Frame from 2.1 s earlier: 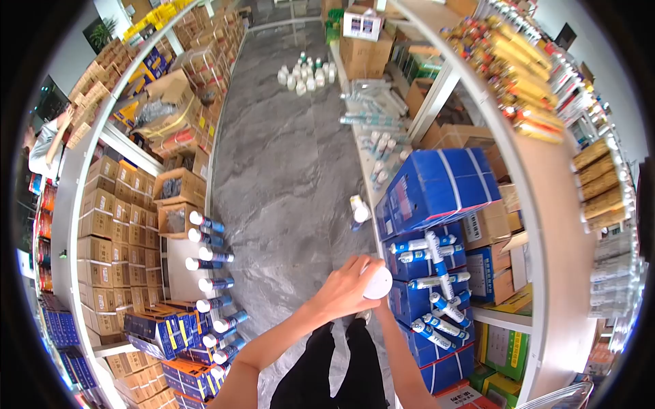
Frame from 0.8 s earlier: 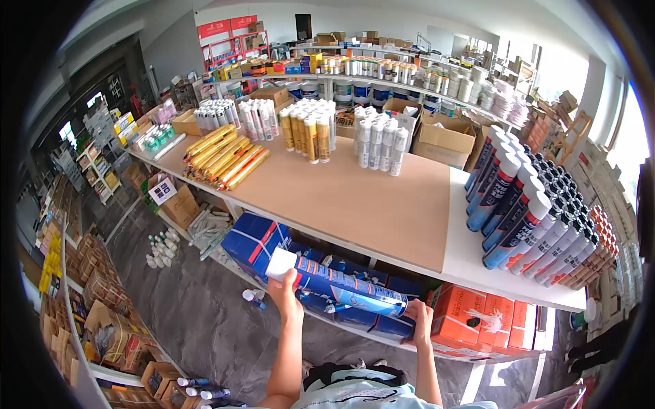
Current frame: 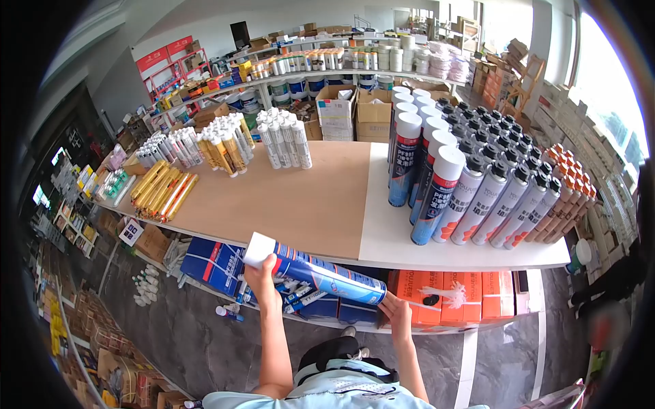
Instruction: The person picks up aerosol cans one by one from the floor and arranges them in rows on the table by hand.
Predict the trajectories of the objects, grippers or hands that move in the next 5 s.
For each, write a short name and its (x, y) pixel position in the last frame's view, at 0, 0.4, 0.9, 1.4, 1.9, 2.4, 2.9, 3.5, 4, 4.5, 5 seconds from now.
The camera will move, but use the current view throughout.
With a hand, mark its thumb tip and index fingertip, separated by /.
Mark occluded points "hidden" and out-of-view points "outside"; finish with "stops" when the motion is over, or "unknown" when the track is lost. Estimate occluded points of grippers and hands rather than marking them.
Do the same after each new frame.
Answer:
blue aerosol can with white cap: (315, 271) (341, 238) (335, 224) (360, 206) (391, 181) (397, 176) (404, 179) (405, 176) stops
left hand: (271, 255)/(261, 247) (328, 209)/(309, 197) (336, 212)/(329, 183) (387, 191)/(364, 155) (416, 171)/(393, 131) (418, 169)/(401, 139) (406, 220)/(386, 193) (400, 223)/(388, 199) (400, 220)/(394, 201) (399, 218)/(395, 199) (398, 219)/(390, 201)
right hand: (403, 298)/(385, 291) (412, 287)/(398, 287) (393, 276)/(384, 280) (385, 267)/(374, 266) (403, 236)/(394, 232) (405, 230)/(395, 228) (405, 228)/(399, 226) (407, 230)/(400, 223) (414, 231)/(401, 224) (408, 232)/(401, 220) (406, 234)/(402, 223)

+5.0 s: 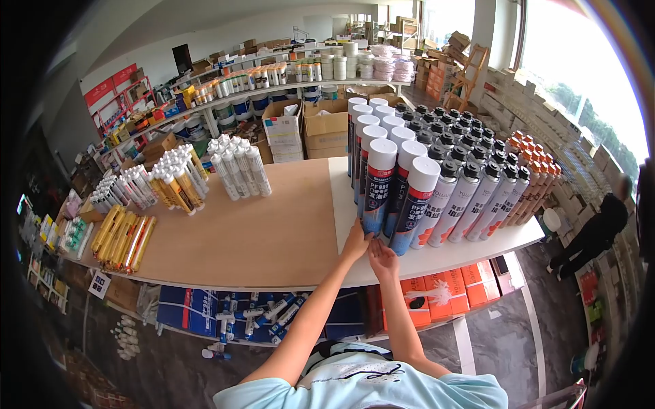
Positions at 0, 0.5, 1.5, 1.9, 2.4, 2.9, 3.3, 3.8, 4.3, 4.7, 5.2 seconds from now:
blue aerosol can with white cap: (378, 187) (389, 210) (389, 210) (389, 210) (389, 210) hidden hidden hidden hidden hidden hidden
blue aerosol can with white cap: (215, 355) (215, 355) (215, 355) (215, 355) (215, 355) (215, 355) (215, 355) (215, 355) (216, 354) (216, 356) (193, 370)
left hand: (372, 234)/(361, 217) (318, 276)/(305, 260) (195, 368)/(176, 357) (179, 395)/(162, 388) (160, 379)/(148, 374) (157, 366)/(148, 362) (179, 366)/(171, 360) (212, 365)/(206, 362) (213, 356)/(203, 352) (210, 355)/(203, 353) (188, 367)/(181, 369)
right hand: (383, 248)/(377, 237) (343, 277)/(348, 254) (202, 358)/(193, 339) (181, 384)/(171, 370) (164, 372)/(154, 360) (165, 361)/(158, 351) (189, 360)/(185, 351) (209, 354)/(208, 346) (209, 358)/(207, 347) (210, 361)/(208, 351) (209, 363)/(214, 367)

